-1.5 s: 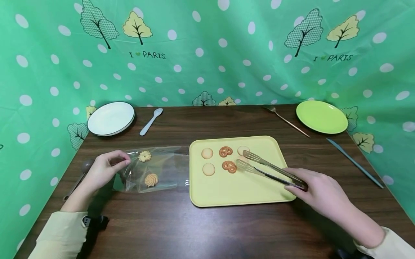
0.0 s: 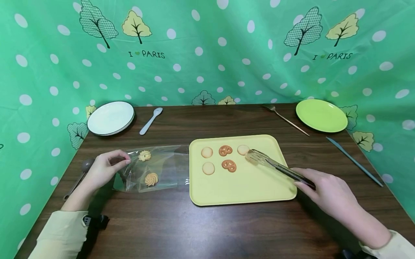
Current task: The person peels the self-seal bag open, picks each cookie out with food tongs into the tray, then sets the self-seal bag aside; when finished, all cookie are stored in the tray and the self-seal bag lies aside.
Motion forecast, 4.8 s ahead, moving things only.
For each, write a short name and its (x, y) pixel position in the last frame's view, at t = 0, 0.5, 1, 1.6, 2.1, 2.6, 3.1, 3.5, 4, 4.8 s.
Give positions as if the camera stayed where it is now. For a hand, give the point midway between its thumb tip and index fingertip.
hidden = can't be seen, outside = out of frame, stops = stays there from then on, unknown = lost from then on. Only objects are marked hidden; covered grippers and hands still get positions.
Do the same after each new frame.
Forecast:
metal food tongs: (280, 168) (280, 169) (279, 172) (226, 165) (192, 168) (177, 175) (177, 173) (194, 170) (233, 179) (224, 169)
golden swirl cookie: (151, 179) (151, 179) (151, 179) (151, 179) (151, 179) (151, 179) (153, 176) (170, 172) (203, 179) (209, 187)
right hand: (301, 178) (299, 179) (300, 181) (247, 170) (208, 169) (193, 174) (194, 173) (214, 172) (253, 183) (243, 173)

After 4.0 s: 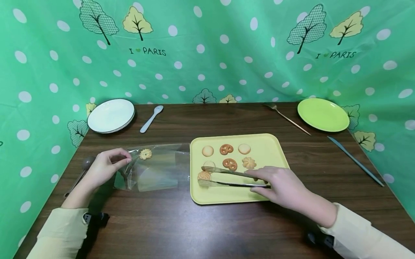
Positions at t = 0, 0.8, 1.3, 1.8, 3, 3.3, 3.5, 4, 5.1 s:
metal food tongs: (235, 178) (226, 168) (193, 161) (169, 160) (189, 163) (193, 165) (191, 165) (213, 166) (280, 167)
golden swirl cookie: (204, 178) (210, 187) stops
pale ridged ring cookie: (145, 154) (145, 154) (145, 154) (145, 154) (166, 160) (170, 161) (170, 161) (188, 162) (233, 182)
right hand: (254, 183) (245, 173) (206, 164) (185, 164) (207, 169) (209, 170) (208, 170) (232, 171) (299, 179)

